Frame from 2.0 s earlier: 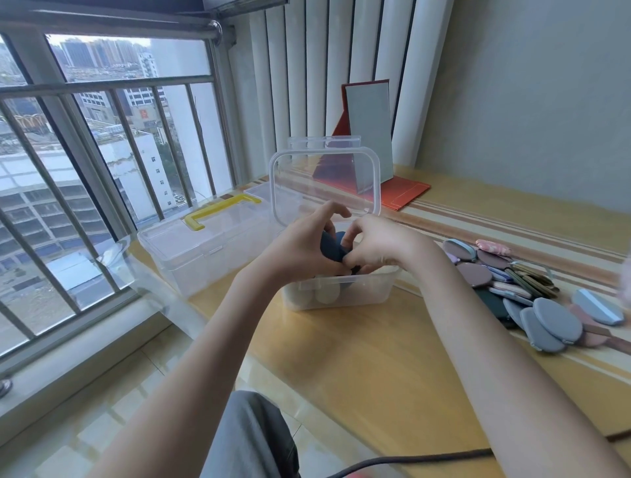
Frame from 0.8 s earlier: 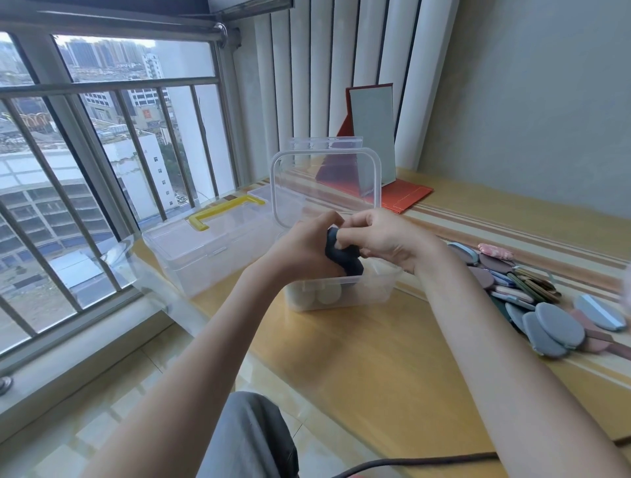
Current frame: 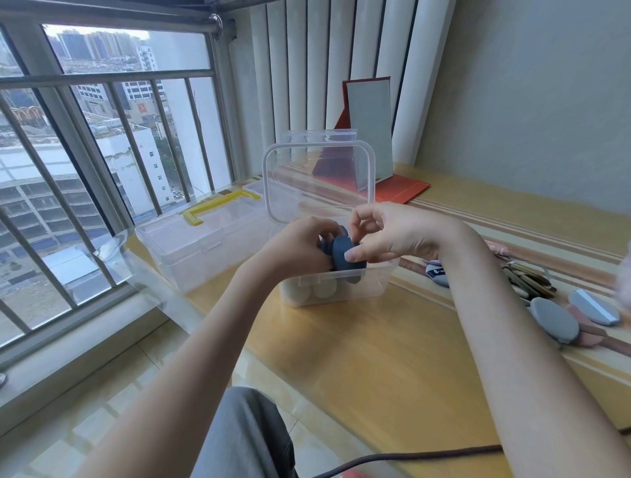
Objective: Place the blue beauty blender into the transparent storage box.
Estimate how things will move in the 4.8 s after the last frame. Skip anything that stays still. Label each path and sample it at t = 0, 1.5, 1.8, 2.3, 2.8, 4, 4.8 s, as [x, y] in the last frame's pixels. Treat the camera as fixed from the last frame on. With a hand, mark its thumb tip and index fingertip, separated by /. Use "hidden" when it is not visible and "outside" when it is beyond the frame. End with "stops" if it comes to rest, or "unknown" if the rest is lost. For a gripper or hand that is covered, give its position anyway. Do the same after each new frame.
blue beauty blender: [346, 254] [348, 273] stops
left hand: [337, 260]/[342, 246] [313, 237]/[333, 249] [292, 225]/[318, 222] [261, 238]/[277, 216] [258, 216]/[258, 208] [324, 240]/[329, 241] [244, 217]/[257, 213]
right hand: [346, 259]/[351, 243] [352, 256]/[337, 249] [376, 226]/[340, 220] [332, 243]/[333, 244] [367, 183]/[377, 185] [327, 256]/[337, 257] [405, 169]/[387, 206]

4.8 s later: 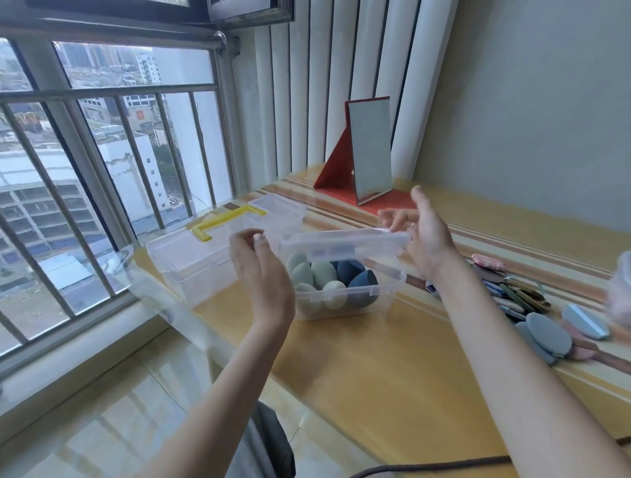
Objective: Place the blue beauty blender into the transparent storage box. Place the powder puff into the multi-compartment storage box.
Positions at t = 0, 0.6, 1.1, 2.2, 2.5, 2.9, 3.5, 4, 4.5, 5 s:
blue beauty blender: [362, 288] [362, 288] [359, 290] outside outside outside hidden hidden hidden hidden
transparent lidded box of blue and green blenders: [341, 282] [342, 280] [342, 274] outside outside outside stops
multi-compartment box with yellow handle: [222, 250] [222, 250] [222, 250] [222, 250] [222, 250] [222, 250] [226, 248] [347, 260] [341, 256] [334, 262]
left hand: [253, 235]/[265, 230] [335, 309]/[317, 266] [328, 301]/[313, 263] outside outside [471, 227]/[478, 221] [242, 259]/[245, 215] [336, 249]/[325, 232] [327, 225]/[314, 215] [322, 199]/[311, 197]
right hand: [405, 189]/[389, 225] [359, 303]/[368, 253] [364, 298]/[375, 258] outside outside [516, 255]/[495, 226] [272, 242]/[265, 212] [379, 242]/[386, 221] [377, 251]/[380, 225] [350, 260]/[364, 224]

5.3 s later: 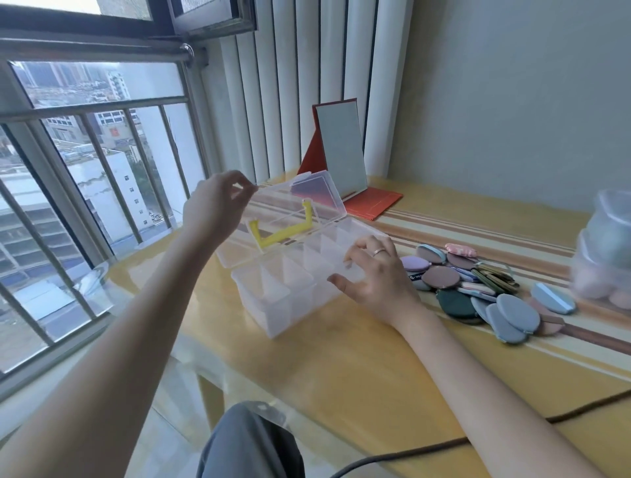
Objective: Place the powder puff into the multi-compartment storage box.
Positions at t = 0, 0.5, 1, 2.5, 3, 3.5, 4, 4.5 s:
lavender powder puff: [415, 263] [415, 263] [410, 263] [353, 232] [354, 233] [353, 234] hidden hidden
gray puff with navy ribbon: [421, 282] [421, 282] [421, 282] [421, 282] [421, 282] [404, 282] [358, 229] [354, 229]
mauve round powder puff: [441, 277] [441, 277] hidden [434, 277] [430, 265] [424, 271] [415, 279] [404, 288]
left hand: [254, 184]/[252, 187] [286, 235]/[271, 230] [347, 264]/[331, 227] [352, 231]/[360, 205] [354, 231]/[361, 206] [354, 231]/[363, 209] [376, 241]/[375, 233] [352, 213]/[360, 215]
right hand: [329, 272]/[348, 267] [333, 269]/[339, 260] [401, 271]/[403, 272] [423, 277]/[416, 268] [426, 253]/[416, 251] [398, 290]/[395, 273] [367, 232]/[371, 232] [437, 280]/[435, 266]

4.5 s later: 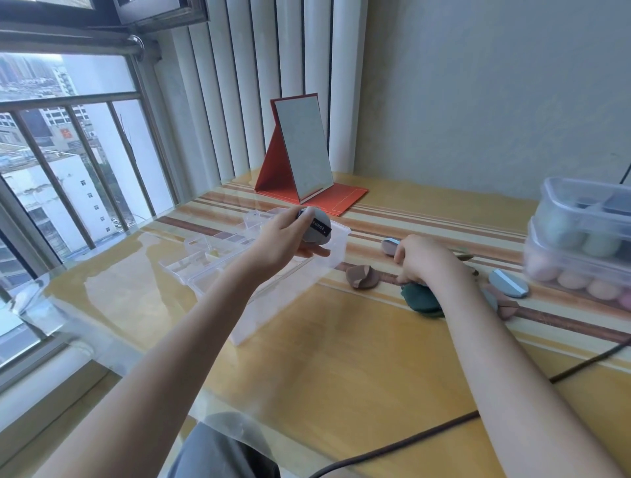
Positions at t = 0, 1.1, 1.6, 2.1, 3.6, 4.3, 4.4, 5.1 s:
multi-compartment box with yellow handle: [272, 276] [286, 281] [293, 280] stops
lavender powder puff: hidden hidden [240, 209] [200, 224] [232, 309] [229, 302] stops
gray puff with navy ribbon: [315, 226] [260, 213] [227, 226] [191, 240] [197, 257] [231, 260] [233, 261] [241, 272]
gray puff with dark ribbon: hidden [265, 226] [240, 238] [227, 302] hidden hidden hidden hidden
left hand: [313, 210]/[322, 211] [270, 210]/[266, 190] [234, 211]/[246, 202] [184, 226]/[200, 222] [176, 246]/[185, 239] [222, 262]/[221, 272] [219, 262]/[225, 277] [229, 277]/[233, 305]
right hand: [402, 272]/[400, 259] [310, 247]/[321, 251] [241, 241]/[257, 237] [220, 287]/[224, 301] [217, 288]/[228, 301] [228, 250]/[235, 233] [232, 250]/[236, 235] [237, 263]/[243, 248]

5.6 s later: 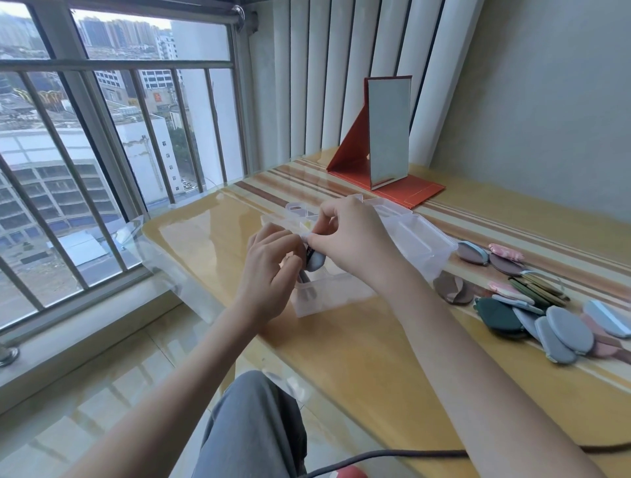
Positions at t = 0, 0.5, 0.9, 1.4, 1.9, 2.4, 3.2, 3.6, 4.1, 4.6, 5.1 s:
gray puff with navy ribbon: [314, 256] [308, 272] stops
bunch of gray-blue powder puffs: [562, 333] [562, 333] [562, 333] [562, 333] [562, 333] [571, 335] [510, 273] [507, 270] [501, 269] [496, 264] [491, 269]
light blue teardrop puff: [606, 317] [606, 317] [606, 317] [606, 317] [606, 317] [606, 317] [606, 317] [608, 321] [563, 252] [509, 254] [503, 259]
small blue puff with ribbon: [472, 252] [472, 252] [472, 252] [472, 252] [472, 252] [472, 252] hidden hidden hidden hidden [489, 235]
left hand: [295, 253]/[297, 266] [291, 249]/[299, 259] [315, 233]/[323, 239] [492, 282]/[506, 271] [536, 302]/[522, 282] [566, 340]/[569, 312] [511, 253]/[503, 268] [517, 248]/[487, 268] [494, 254]/[513, 245] [500, 249]/[502, 237] [498, 255]/[492, 241]
right hand: [306, 236]/[314, 240] [303, 251]/[299, 256] [337, 231]/[331, 238] [506, 257]/[499, 255] [522, 276]/[499, 266] [527, 272]/[511, 267] [563, 258]/[538, 253] [577, 304]/[563, 292] [548, 237]/[559, 232] [534, 218]/[522, 223] [481, 245]/[483, 237]

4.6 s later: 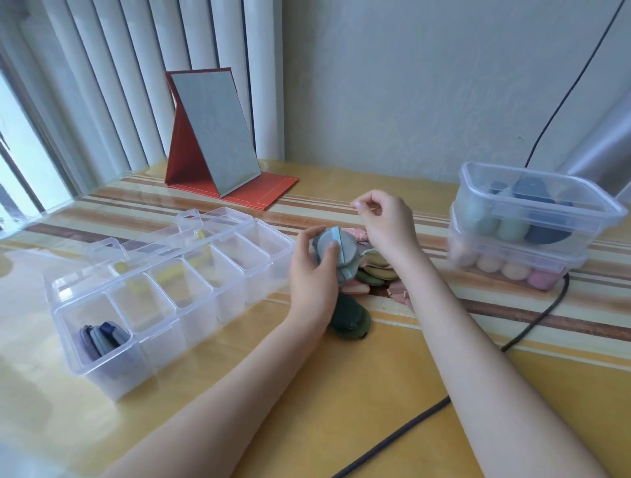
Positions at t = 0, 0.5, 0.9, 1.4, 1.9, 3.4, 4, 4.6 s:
bunch of gray-blue powder puffs: [337, 253] [335, 259] [336, 258] [304, 216] [295, 214] [139, 251] [140, 245] [137, 230]
light blue teardrop puff: [337, 245] [333, 251] [333, 248] [307, 207] [295, 205] [120, 251] [115, 243] [105, 227]
small blue puff with ribbon: hidden [321, 228] [323, 243] [324, 262] [313, 265] [303, 268] [303, 268] hidden
sky blue powder puff: hidden hidden hidden hidden hidden [327, 207] [211, 257] hidden
left hand: [336, 239]/[334, 226] [336, 245]/[329, 232] [335, 244]/[332, 233] [308, 204]/[298, 187] [290, 197]/[282, 183] [157, 241]/[152, 226] [141, 228]/[137, 219] [124, 214]/[115, 213]
right hand: [361, 199]/[354, 206] [330, 233]/[329, 225] [353, 228]/[337, 231] [376, 232]/[365, 233] [312, 265]/[301, 255] [326, 191]/[318, 193] [211, 236]/[213, 232] [172, 319]/[186, 313]

